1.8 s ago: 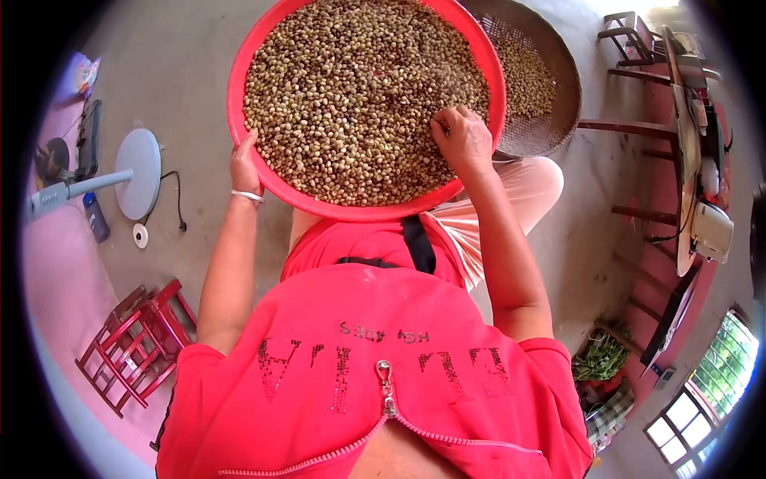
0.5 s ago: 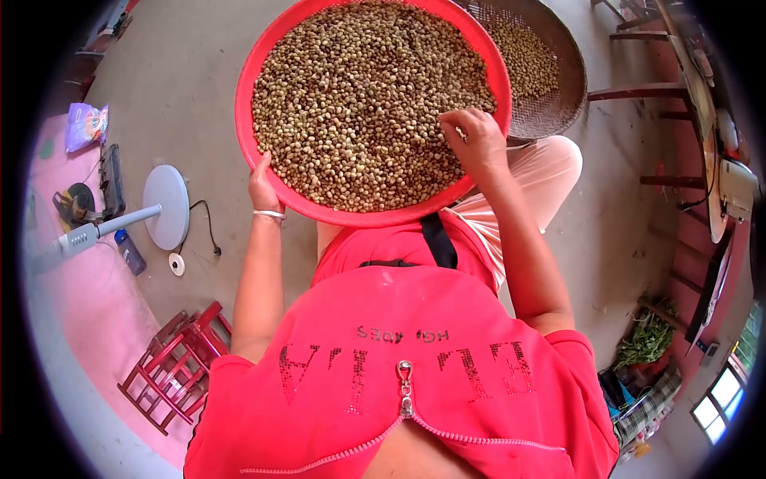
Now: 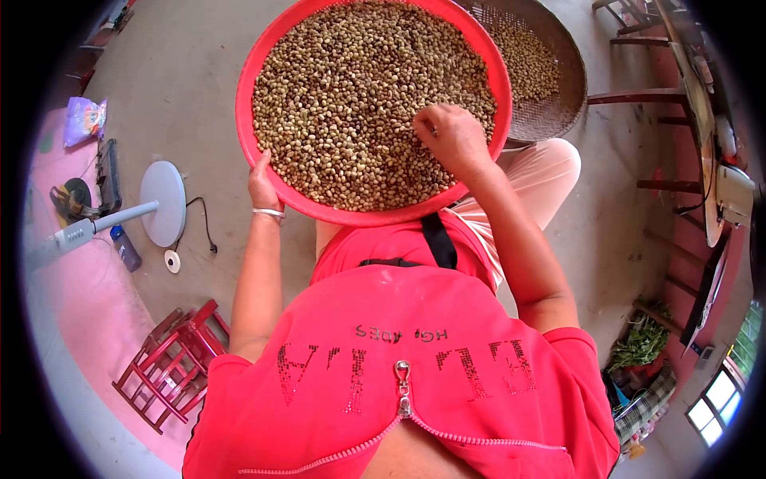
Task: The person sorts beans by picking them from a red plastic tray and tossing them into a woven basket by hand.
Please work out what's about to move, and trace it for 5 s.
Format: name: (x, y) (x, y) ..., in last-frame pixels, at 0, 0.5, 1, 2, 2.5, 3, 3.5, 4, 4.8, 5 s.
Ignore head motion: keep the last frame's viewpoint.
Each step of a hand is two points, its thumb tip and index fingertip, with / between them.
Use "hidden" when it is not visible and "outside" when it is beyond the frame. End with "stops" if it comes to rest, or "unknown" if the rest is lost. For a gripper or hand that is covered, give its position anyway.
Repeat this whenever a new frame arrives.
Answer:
right hand: (422, 120)/(427, 119) (451, 141)/(456, 134) (514, 97)/(519, 90) (456, 126)/(458, 118) (510, 90)/(514, 86) (445, 130)/(447, 121) (443, 139)/(449, 131) (473, 109)/(472, 103) (433, 133)/(436, 127) (429, 134)/(433, 130)

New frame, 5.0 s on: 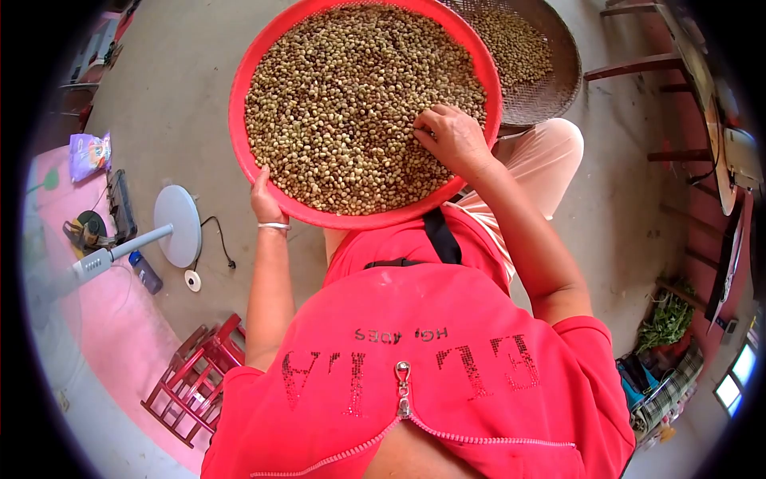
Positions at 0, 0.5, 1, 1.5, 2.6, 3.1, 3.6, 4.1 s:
right hand: (421, 130)/(424, 125) (418, 142)/(424, 131) (473, 82)/(478, 73) (448, 104)/(451, 97) (419, 112)/(420, 104) (414, 110)/(416, 103) (405, 121)/(412, 116) (430, 92)/(428, 82)

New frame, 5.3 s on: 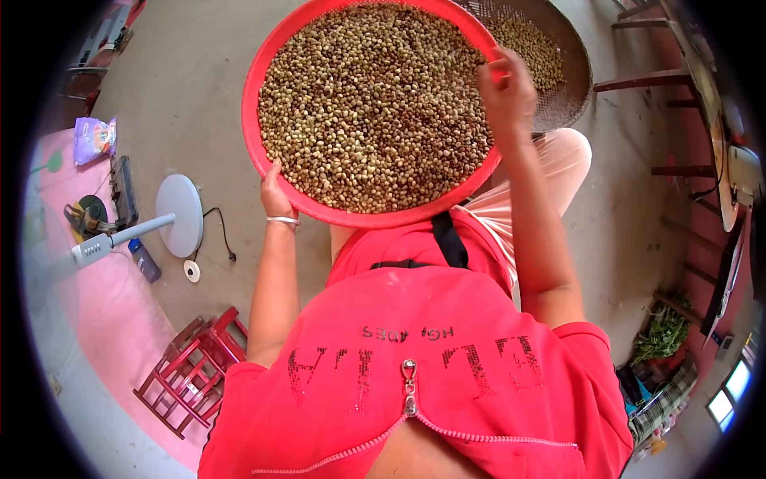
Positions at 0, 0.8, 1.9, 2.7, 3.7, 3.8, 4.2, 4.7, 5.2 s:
right hand: (475, 72)/(479, 67) (437, 105)/(443, 101) (477, 88)/(479, 81) (420, 95)/(424, 88) (423, 95)/(429, 89) (425, 95)/(431, 88) (478, 54)/(486, 49) (425, 95)/(428, 88) (406, 90)/(411, 80)

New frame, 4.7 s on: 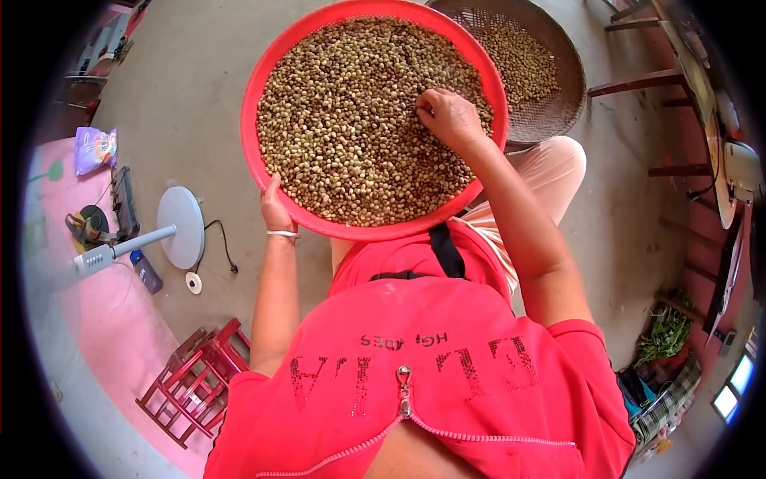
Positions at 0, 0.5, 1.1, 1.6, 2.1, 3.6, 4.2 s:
right hand: (420, 108)/(424, 101) (402, 104)/(406, 94) (442, 89)/(447, 83) (501, 53)/(499, 54) (436, 83)/(442, 81) (405, 49)/(419, 35) (439, 126)/(437, 118)

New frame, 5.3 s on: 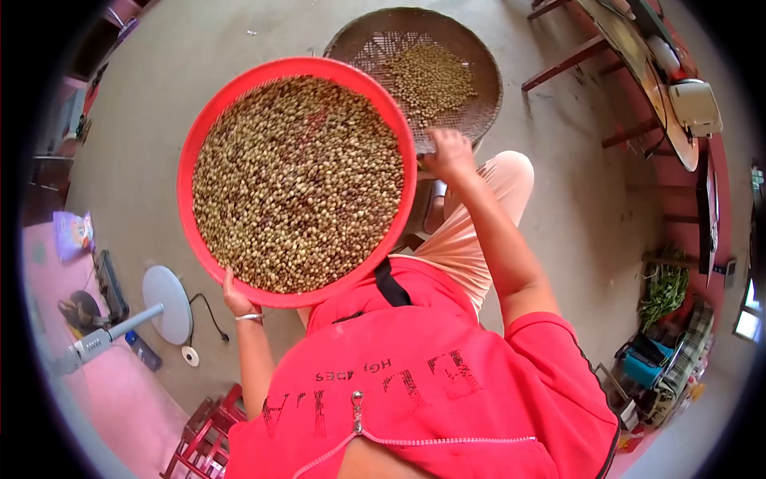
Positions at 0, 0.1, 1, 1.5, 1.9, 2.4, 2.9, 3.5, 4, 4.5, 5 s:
round brown woven basket: (414, 81) (418, 82) (381, 114) stops
right hand: (427, 148)/(425, 133) (425, 163)/(420, 149) (329, 201)/(328, 192) (383, 142)/(382, 132) (354, 183)/(353, 177) (376, 155)/(375, 145) (370, 153)/(373, 147) (365, 162)/(367, 156) (364, 165)/(364, 158) (364, 166)/(365, 159) (390, 124)/(392, 120)

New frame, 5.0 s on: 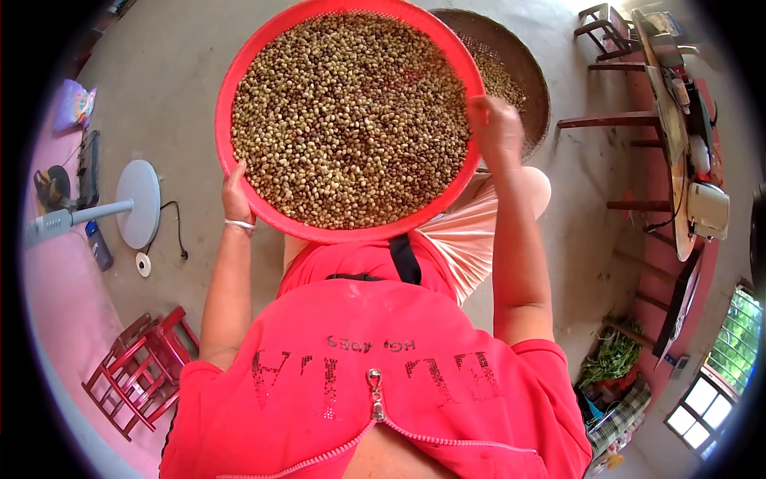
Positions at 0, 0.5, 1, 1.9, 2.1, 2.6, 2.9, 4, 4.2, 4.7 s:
right hand: (475, 103)/(477, 100) (481, 96)/(486, 93) (437, 111)/(438, 109) (460, 97)/(462, 88) (419, 113)/(419, 106) (454, 104)/(455, 96) (425, 121)/(426, 115) (457, 103)/(460, 95) (416, 121)/(419, 115) (419, 125)/(424, 117)

